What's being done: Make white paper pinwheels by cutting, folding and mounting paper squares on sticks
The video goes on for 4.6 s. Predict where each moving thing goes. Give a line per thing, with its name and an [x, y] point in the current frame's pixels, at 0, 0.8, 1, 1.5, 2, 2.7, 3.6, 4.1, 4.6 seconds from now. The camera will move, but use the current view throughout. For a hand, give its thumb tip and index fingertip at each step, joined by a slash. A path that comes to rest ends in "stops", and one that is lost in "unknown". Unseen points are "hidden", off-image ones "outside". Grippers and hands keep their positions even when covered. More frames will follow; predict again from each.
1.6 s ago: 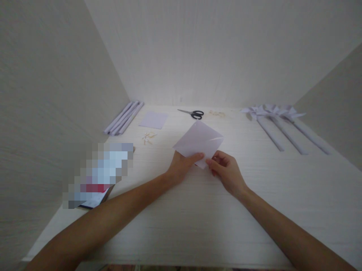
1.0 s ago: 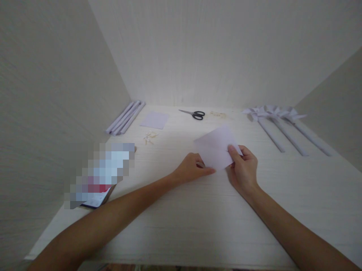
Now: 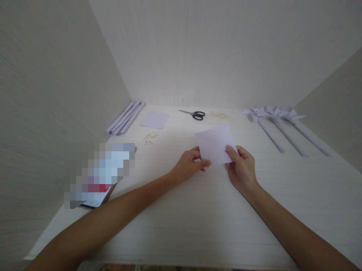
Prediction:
white paper square with diagonal cuts: [215, 145] [202, 144] [200, 143] [200, 145] [201, 143] [203, 143] [207, 149] [207, 150] [201, 148]
left hand: [213, 163]/[212, 164] [209, 152]/[205, 151] [207, 151]/[203, 152] [207, 152]/[204, 153] [206, 153]/[204, 150] [209, 155]/[206, 152] [199, 148]/[200, 144] [203, 150]/[202, 147] [199, 145]/[196, 145]
right hand: [226, 146]/[228, 150] [207, 159]/[206, 164] [203, 163]/[202, 166] [202, 165]/[202, 171] [203, 163]/[205, 169] [202, 164]/[203, 166] [211, 166]/[214, 169] [221, 152]/[221, 153] [225, 158]/[222, 155]

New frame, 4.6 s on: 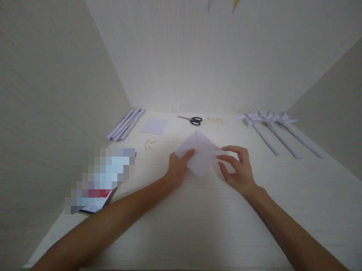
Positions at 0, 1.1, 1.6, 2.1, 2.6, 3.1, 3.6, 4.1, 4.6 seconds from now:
white paper square with diagonal cuts: [198, 152] [203, 153] [204, 153] [203, 154] [203, 154] [205, 158] [209, 166] stops
left hand: [196, 149]/[193, 149] [200, 154]/[199, 156] [203, 156]/[201, 155] [203, 157]/[200, 155] [203, 157]/[200, 154] [204, 161]/[201, 159] [207, 170]/[207, 159] stops
right hand: [220, 162]/[218, 159] [209, 159]/[209, 162] [209, 158]/[208, 162] [208, 159]/[208, 163] [208, 159]/[208, 163] [212, 159]/[218, 143] [209, 167]/[211, 153] [212, 171]/[210, 156] [210, 171]/[214, 157]

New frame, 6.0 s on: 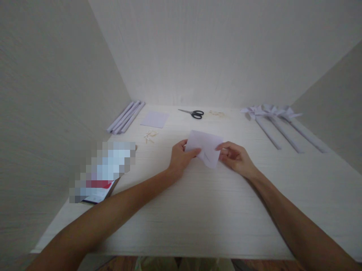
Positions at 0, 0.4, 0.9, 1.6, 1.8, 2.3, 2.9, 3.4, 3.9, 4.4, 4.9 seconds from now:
right hand: [219, 158]/[219, 150] [214, 160]/[215, 159] [211, 151]/[213, 153] [208, 151]/[210, 153] stops

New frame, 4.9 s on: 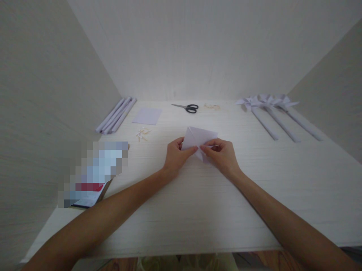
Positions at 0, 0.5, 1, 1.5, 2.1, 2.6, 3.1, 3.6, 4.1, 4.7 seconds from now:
white paper square with diagonal cuts: [199, 142] [199, 141] [202, 149] [206, 164] [207, 157] [208, 141] [205, 145] [204, 145] [197, 142] [191, 137]
left hand: [199, 147]/[196, 140] [199, 147]/[195, 139] [200, 154]/[199, 142] [203, 168]/[205, 151] [201, 143]/[200, 141] [187, 136]/[198, 137] [202, 146]/[202, 145] [201, 147]/[199, 146] [192, 142]/[191, 140] [187, 137]/[185, 135]
right hand: [201, 147]/[203, 149] [201, 147]/[203, 149] [212, 148]/[212, 135] [207, 167]/[199, 158] [208, 158]/[205, 150] [207, 142]/[209, 137] [203, 146]/[206, 140] [202, 146]/[205, 140] [220, 137]/[228, 132] [208, 146]/[210, 145]

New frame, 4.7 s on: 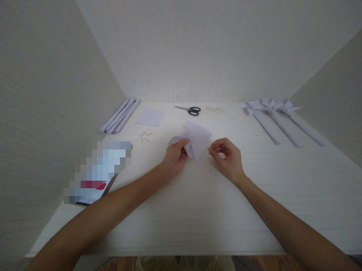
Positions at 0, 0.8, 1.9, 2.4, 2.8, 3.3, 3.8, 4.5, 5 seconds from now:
white paper square with diagonal cuts: [193, 139] [198, 142] [202, 142] stops
left hand: [190, 139]/[187, 137] [197, 143]/[195, 143] [201, 147]/[200, 144] [202, 147]/[200, 145] [203, 148]/[201, 144] [202, 147]/[200, 144] [202, 147]/[202, 144] [202, 149]/[201, 148] [202, 148]/[199, 150]
right hand: [210, 149]/[212, 147] [204, 155]/[201, 156] [205, 147]/[204, 147] stops

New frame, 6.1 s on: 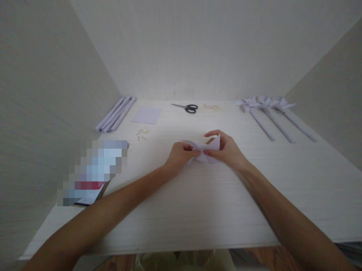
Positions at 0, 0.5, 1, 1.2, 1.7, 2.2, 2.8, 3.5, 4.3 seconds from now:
white paper square with diagonal cuts: [203, 150] [203, 152] [206, 141] [207, 139] [201, 143] [201, 142] [195, 140] [194, 141] [197, 140]
left hand: [200, 152]/[199, 154] [200, 154]/[200, 156] [190, 135]/[191, 131] [193, 137]/[196, 136] [200, 145]/[199, 142] [200, 145]/[200, 143] [193, 140]/[191, 139] [192, 140]/[191, 139] [197, 143]/[197, 141]
right hand: [205, 152]/[206, 137] [204, 154]/[208, 141] [208, 144]/[217, 134] [208, 141]/[217, 135] [203, 144]/[213, 138] [202, 145]/[212, 139] [206, 142]/[213, 137] [202, 155]/[200, 157] [202, 144]/[201, 147]

